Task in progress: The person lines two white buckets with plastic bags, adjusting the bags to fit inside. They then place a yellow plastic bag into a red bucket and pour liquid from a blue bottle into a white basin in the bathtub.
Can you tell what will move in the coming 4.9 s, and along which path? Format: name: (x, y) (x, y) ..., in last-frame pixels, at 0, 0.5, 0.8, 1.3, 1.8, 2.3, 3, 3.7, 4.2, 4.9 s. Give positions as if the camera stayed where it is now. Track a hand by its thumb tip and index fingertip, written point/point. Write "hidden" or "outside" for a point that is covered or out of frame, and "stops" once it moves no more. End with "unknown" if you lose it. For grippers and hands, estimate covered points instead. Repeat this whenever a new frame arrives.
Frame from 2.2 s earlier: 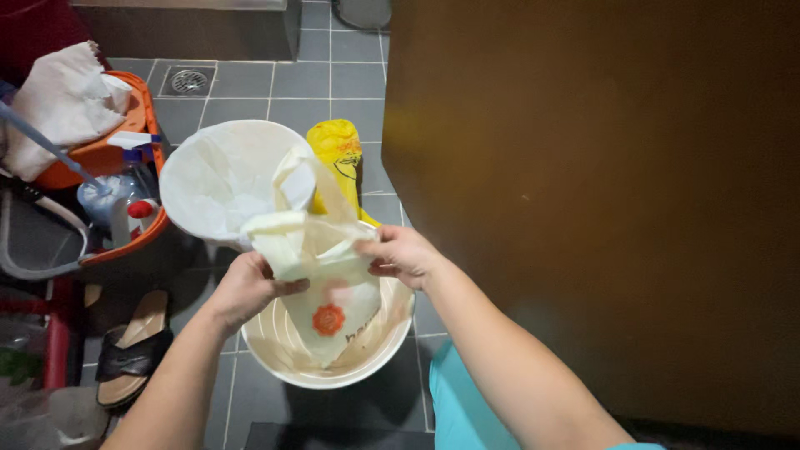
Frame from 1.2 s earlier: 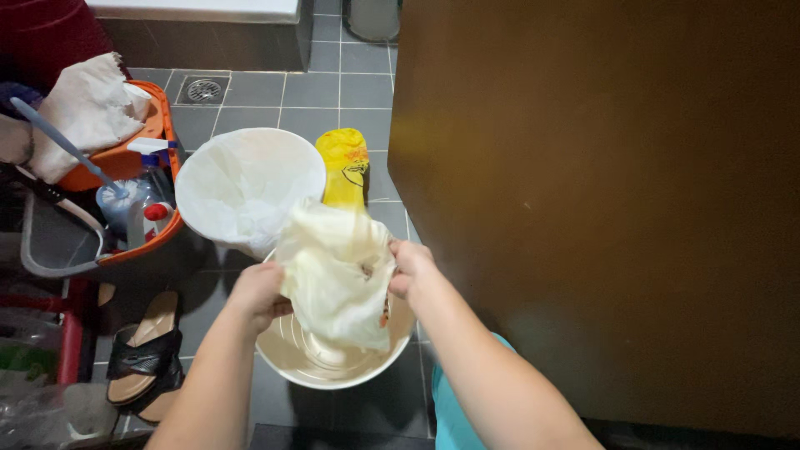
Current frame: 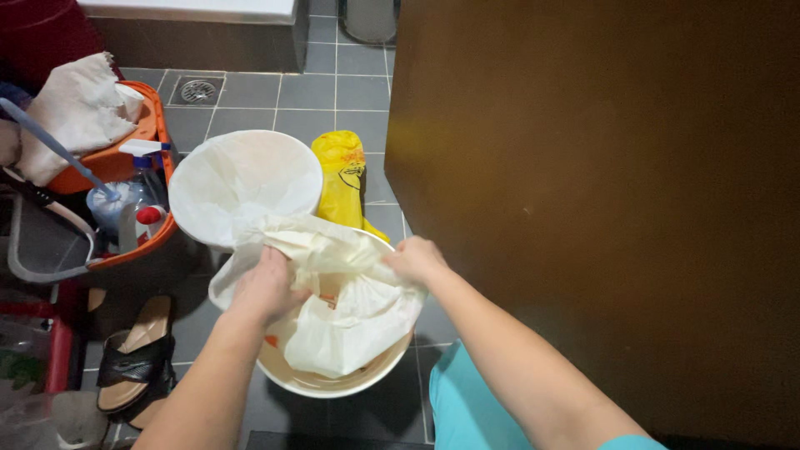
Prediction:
cream plastic bag with orange print: (331, 294) (334, 329) (337, 344) (313, 329) (315, 312) (321, 320) (319, 331) (310, 320) (308, 312) (310, 303)
cream-white bucket: (331, 335) (340, 367) (346, 374) (326, 341) (313, 338) (321, 346) (326, 350) (310, 326) (307, 315) (308, 305)
left hand: (307, 298)/(286, 255) (289, 280)/(277, 273) (294, 304)/(277, 318) (258, 295)/(241, 313) (242, 300)/(230, 315) (273, 277)/(252, 268) (253, 294)/(249, 280) (228, 302)/(221, 289) (220, 311)/(217, 286) (233, 322)/(219, 292)
right hand: (385, 261)/(395, 258) (370, 259)/(383, 268) (373, 272)/(392, 279) (308, 298)/(320, 287) (372, 263)/(388, 268) (356, 240)/(359, 239) (349, 243)/(360, 252) (388, 280)/(379, 272) (385, 289)/(382, 279) (368, 290)/(374, 282)

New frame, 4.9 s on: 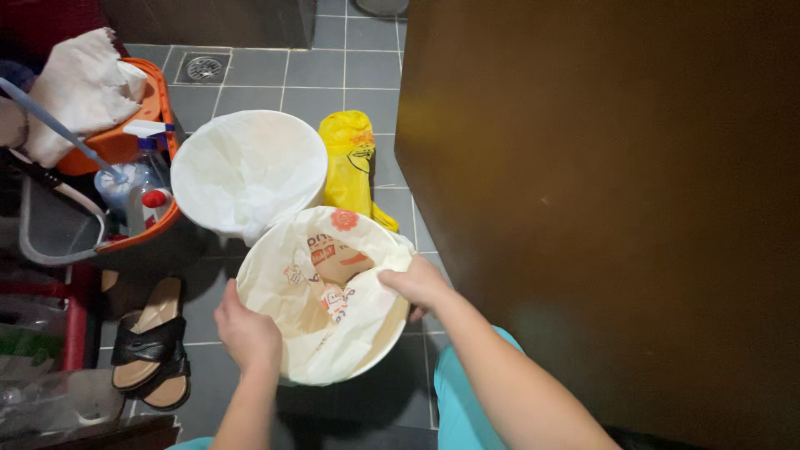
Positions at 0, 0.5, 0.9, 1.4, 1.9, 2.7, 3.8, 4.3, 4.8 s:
cream plastic bag with orange print: (325, 294) (326, 286) (322, 284) (312, 282) (320, 292) (323, 317) (326, 312) (326, 329) (330, 317)
cream-white bucket: (325, 297) (325, 290) (321, 287) (311, 285) (318, 295) (321, 320) (326, 315) (324, 331) (330, 319)
left hand: (247, 313)/(232, 282) (244, 311)/(228, 284) (252, 318)/(228, 292) (242, 309)/(210, 289) (248, 321)/(225, 287) (236, 326)/(224, 288) (246, 333)/(231, 298) (308, 337)/(324, 305) (317, 333)/(328, 298)
right hand: (385, 281)/(390, 272) (406, 303)/(409, 263) (399, 284)/(391, 298) (387, 310)/(379, 296) (411, 262)/(418, 249) (402, 274)/(404, 281) (386, 232)/(387, 245) (382, 271)/(380, 264) (340, 335)/(339, 297)

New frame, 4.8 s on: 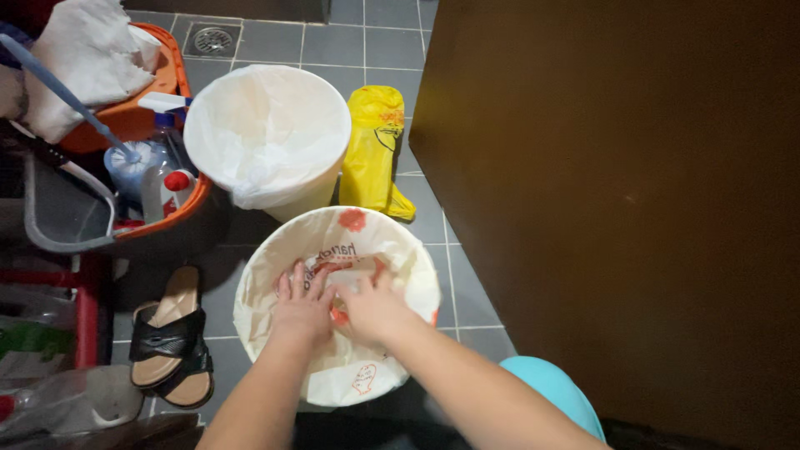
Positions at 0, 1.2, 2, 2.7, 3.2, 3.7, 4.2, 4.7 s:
cream plastic bag with orange print: (338, 304) (328, 332) (318, 294) (319, 294) (339, 290) (311, 117) (224, 110) (249, 128)
cream-white bucket: (338, 306) (323, 332) (318, 295) (319, 296) (339, 292) (311, 118) (224, 111) (249, 133)
left hand: (324, 321)/(334, 285) (336, 255)/(346, 219) (259, 258)/(237, 236) (261, 272)/(231, 261) (270, 278)/(248, 269) (224, 139)/(206, 130) (150, 154)/(130, 154) (197, 182)/(204, 182)
right hand: (349, 322)/(346, 284) (369, 254)/(357, 209) (396, 251)/(384, 251) (405, 228)/(403, 246) (417, 263)/(418, 259) (436, 83)/(441, 30) (325, 115)/(360, 44) (341, 144)/(360, 79)

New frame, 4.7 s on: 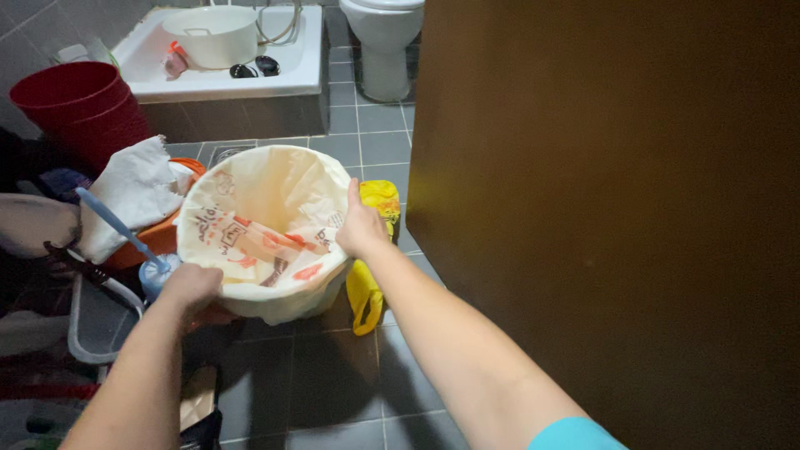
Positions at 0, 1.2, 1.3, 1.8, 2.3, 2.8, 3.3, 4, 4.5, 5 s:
cream plastic bag with orange print: (266, 228) (68, 227) outside hidden hidden hidden hidden hidden hidden hidden
cream-white bucket: (266, 231) (81, 237) outside hidden hidden hidden hidden hidden hidden hidden
white bucket with white liner: (298, 309) (233, 404) (219, 441) outside hidden hidden hidden hidden hidden hidden
left hand: (220, 278)/(225, 278) (161, 372)/(166, 356) (128, 413)/(141, 393) outside unknown
right hand: (345, 233)/(359, 178) (315, 288)/(302, 265) (303, 304)/(288, 280) outside outside unknown

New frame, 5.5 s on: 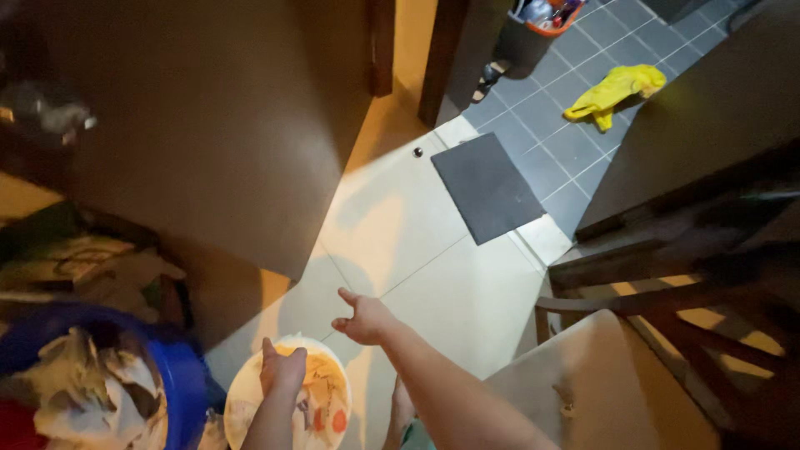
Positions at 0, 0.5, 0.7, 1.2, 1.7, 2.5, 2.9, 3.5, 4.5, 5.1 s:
yellow plastic bag: (615, 94) (615, 94) (615, 94) (615, 94) (615, 94) (615, 94) (615, 94) (615, 94) (545, 129) (543, 97)
left hand: (301, 351)/(261, 339) (318, 232)/(288, 213) (321, 196)/(296, 176) (439, 120)/(422, 101) (519, 84)/(505, 65) (580, 45)/(568, 28) (586, 41)/(574, 26) (568, 80)/(560, 66) (544, 119)/(536, 114) (551, 77)/(545, 80)
right hand: (336, 325)/(343, 287) (358, 232)/(374, 201) (367, 201)/(384, 169) (453, 141)/(472, 120) (536, 92)/(554, 74) (584, 49)/(600, 34) (589, 48)/(600, 30) (573, 83)/(584, 69) (553, 120)/(562, 108) (562, 87)/(565, 89)

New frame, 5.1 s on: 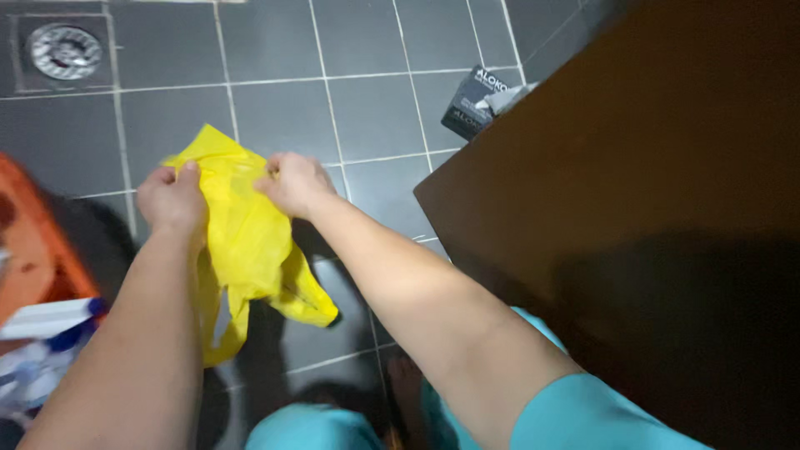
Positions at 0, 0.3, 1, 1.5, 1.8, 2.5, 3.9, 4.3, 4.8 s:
yellow plastic bag: (248, 235) (240, 190) outside outside hidden hidden outside outside outside
left hand: (194, 165)/(194, 175) (191, 159)/(202, 158) outside unknown
right hand: (252, 186)/(265, 165) (280, 97)/(293, 118) outside outside outside outside outside outside outside

